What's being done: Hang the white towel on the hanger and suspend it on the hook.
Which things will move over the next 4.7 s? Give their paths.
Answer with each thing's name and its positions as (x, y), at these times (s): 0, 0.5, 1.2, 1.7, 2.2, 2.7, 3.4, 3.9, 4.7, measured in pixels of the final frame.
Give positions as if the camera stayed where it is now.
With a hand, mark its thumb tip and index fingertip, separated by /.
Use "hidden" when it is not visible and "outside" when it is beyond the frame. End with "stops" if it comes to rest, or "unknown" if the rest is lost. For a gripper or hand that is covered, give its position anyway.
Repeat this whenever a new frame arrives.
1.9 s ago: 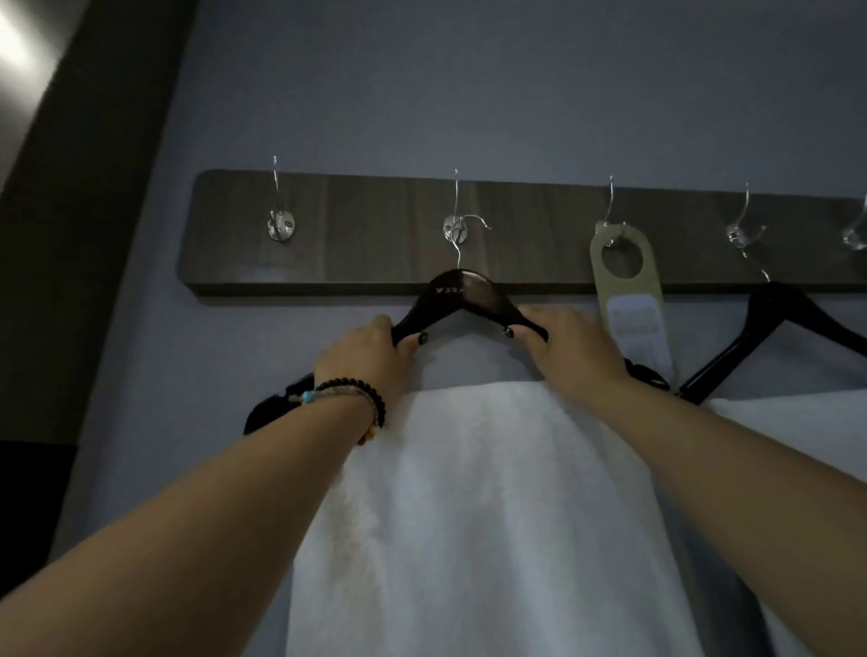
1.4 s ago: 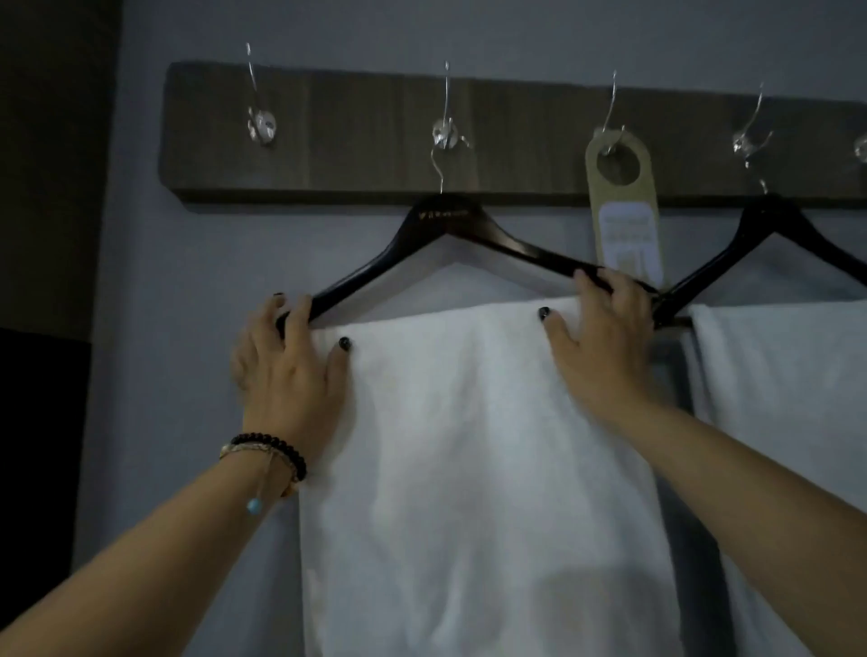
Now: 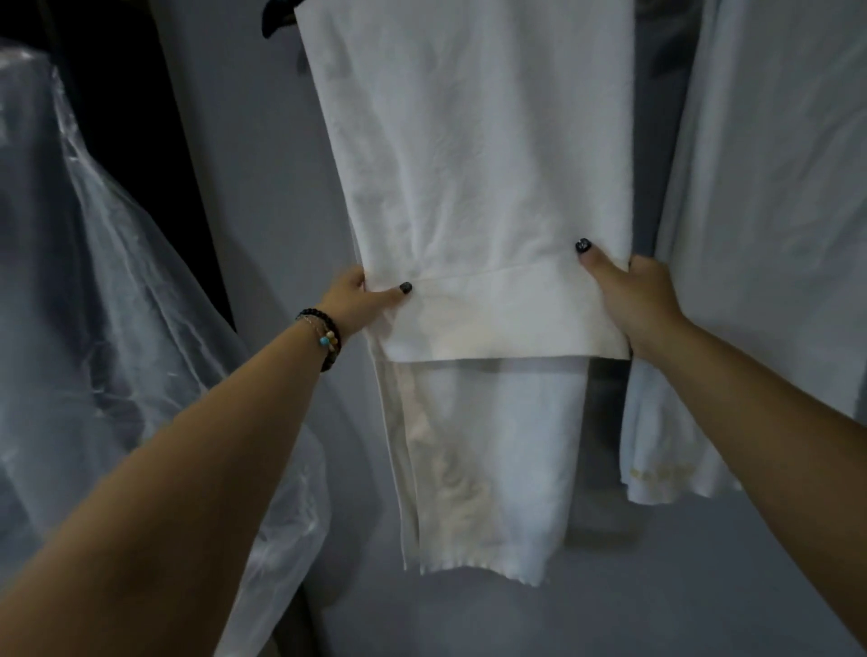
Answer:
white towel: (481, 217) (521, 218) (467, 292) (465, 320) (532, 332) (538, 324) (493, 325) (476, 332) (494, 333)
left hand: (409, 287)/(401, 278) (415, 274)/(411, 303) (377, 383)/(370, 404) (382, 428)/(377, 446) (409, 497)/(408, 489) (471, 468)/(470, 445) (389, 453)/(388, 443) (363, 458)/(360, 450) (431, 415)/(410, 390)
right hand: (583, 239)/(583, 255) (657, 229)/(647, 253) (584, 355)/(584, 368) (562, 408)/(566, 428) (644, 400)/(655, 447) (638, 394)/(650, 443) (584, 424)/(580, 460) (557, 456)/(548, 482) (587, 463)/(579, 491)

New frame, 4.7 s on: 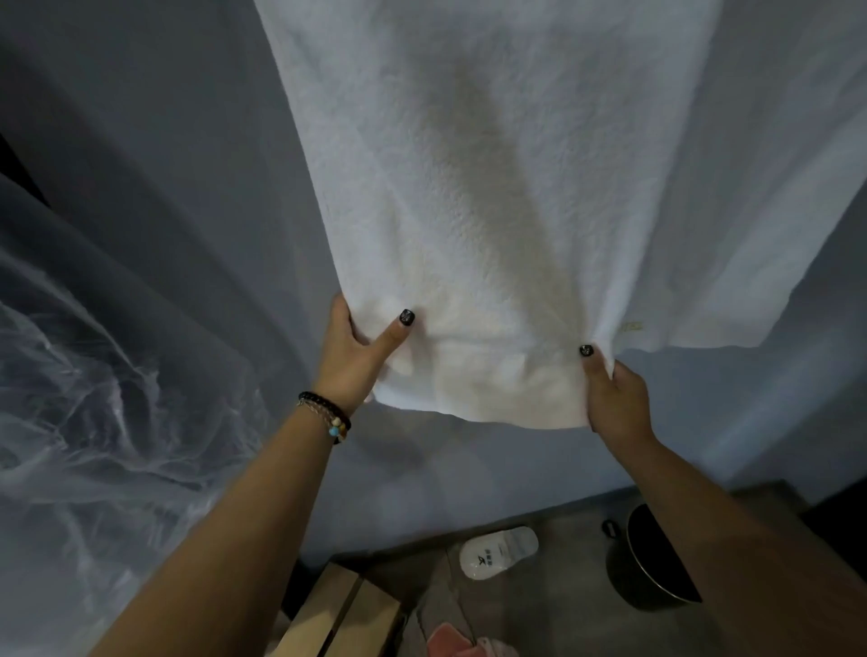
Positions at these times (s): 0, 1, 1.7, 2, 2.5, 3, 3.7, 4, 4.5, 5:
white towel: (481, 196) (444, 45) outside outside outside outside outside outside outside outside
left hand: (415, 315)/(372, 284) (357, 226)/(342, 215) outside outside unknown
right hand: (588, 345)/(572, 374) (568, 230)/(569, 234) outside outside outside outside outside outside outside outside

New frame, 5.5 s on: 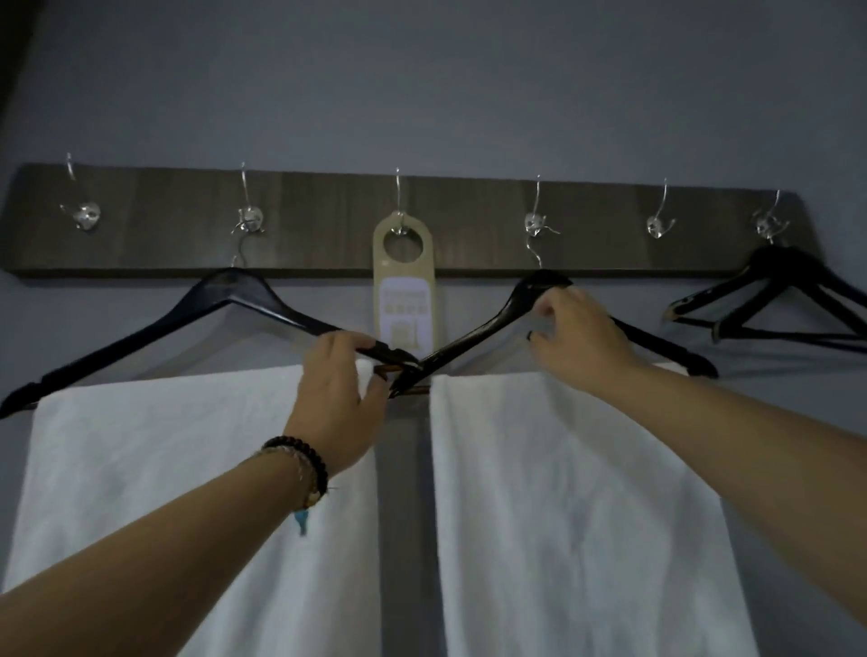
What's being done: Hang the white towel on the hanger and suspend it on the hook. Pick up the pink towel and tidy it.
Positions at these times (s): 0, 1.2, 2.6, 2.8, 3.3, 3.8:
white towel: (190, 501) outside stops
dark wooden hanger: (233, 291) (70, 429) hidden hidden hidden hidden
right hand: (536, 330)/(535, 313) outside unknown

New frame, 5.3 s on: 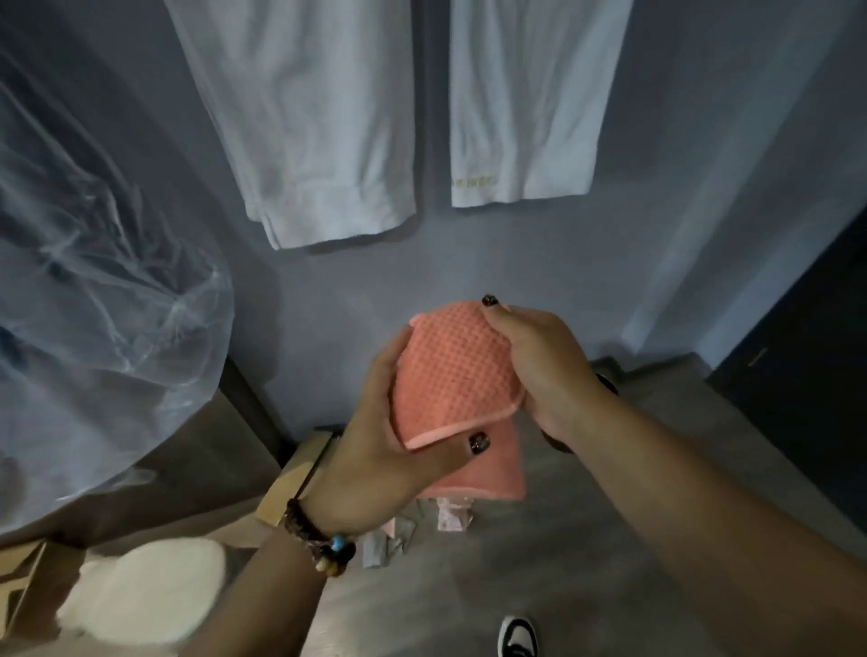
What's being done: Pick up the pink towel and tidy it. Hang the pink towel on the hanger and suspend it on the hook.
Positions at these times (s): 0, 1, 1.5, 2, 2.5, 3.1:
pink towel: (458, 393) outside (834, 201) (827, 73) outside outside
left hand: (475, 448)/(421, 327) (739, 119)/(741, 117) (754, 52)/(726, 77) outside outside outside
right hand: (483, 305)/(460, 331) outside outside outside outside outside

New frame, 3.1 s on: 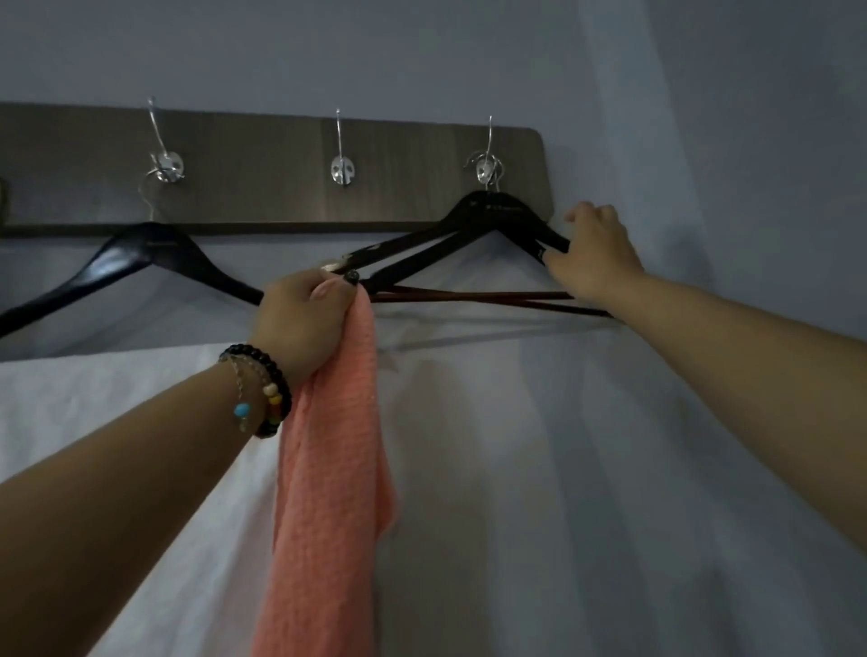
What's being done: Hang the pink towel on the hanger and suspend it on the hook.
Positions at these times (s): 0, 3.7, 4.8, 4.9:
pink towel: (332, 488) (252, 539) (191, 635) outside
dark wooden hanger: (496, 219) (256, 494) (174, 578) (188, 611)
dark wooden hanger with worn tips: (461, 219) (417, 184) (353, 241) (355, 239)
left hand: (345, 272)/(360, 302) (291, 330)/(303, 400) (225, 388)/(251, 464) (236, 409)/(269, 487)
right hand: (546, 246)/(567, 219) (480, 235)/(485, 234) (416, 284)/(425, 281) (423, 296)/(436, 264)

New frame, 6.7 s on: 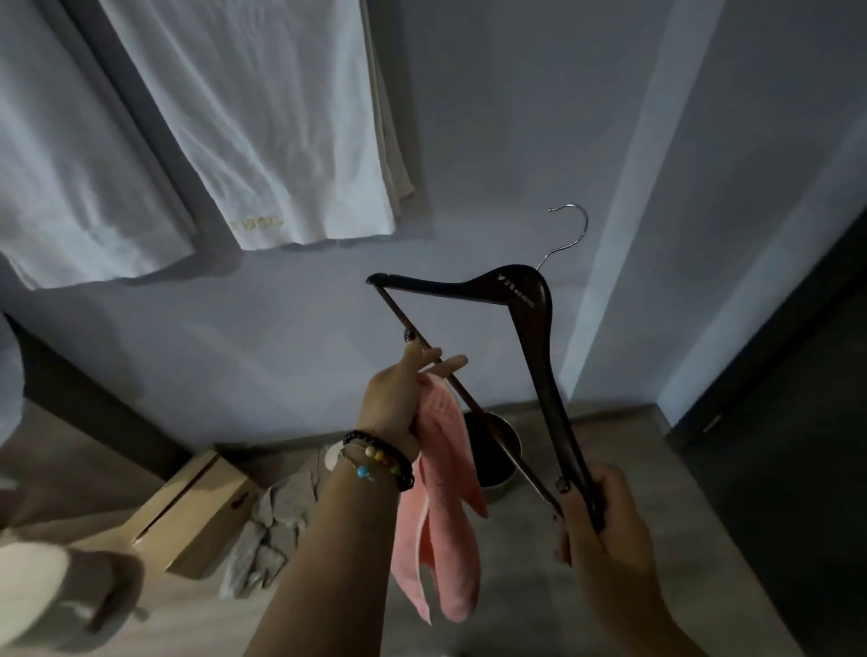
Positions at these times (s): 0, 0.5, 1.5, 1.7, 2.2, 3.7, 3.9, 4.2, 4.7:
pink towel: (440, 501) (535, 592) (516, 568) (520, 477) (544, 425) (608, 467) (605, 453) (598, 484) (555, 511)
dark wooden hanger: (515, 305) (527, 447) (397, 458) (404, 459) (385, 441) (484, 448) (480, 448) (473, 447) (462, 441)
left hand: (414, 338)/(444, 354) (467, 396)/(536, 423) (368, 395)/(409, 412) (379, 390)/(422, 414) (363, 372)/(404, 386) (522, 407)/(544, 408) unknown
right hand: (560, 489)/(557, 483) (688, 656)/(664, 627) (557, 382)/(550, 398) (549, 307)/(536, 317) (675, 334)/(663, 348) (689, 362)/(670, 367) (739, 365)/(728, 386) (637, 413)/(658, 429) (564, 524)/(583, 444)

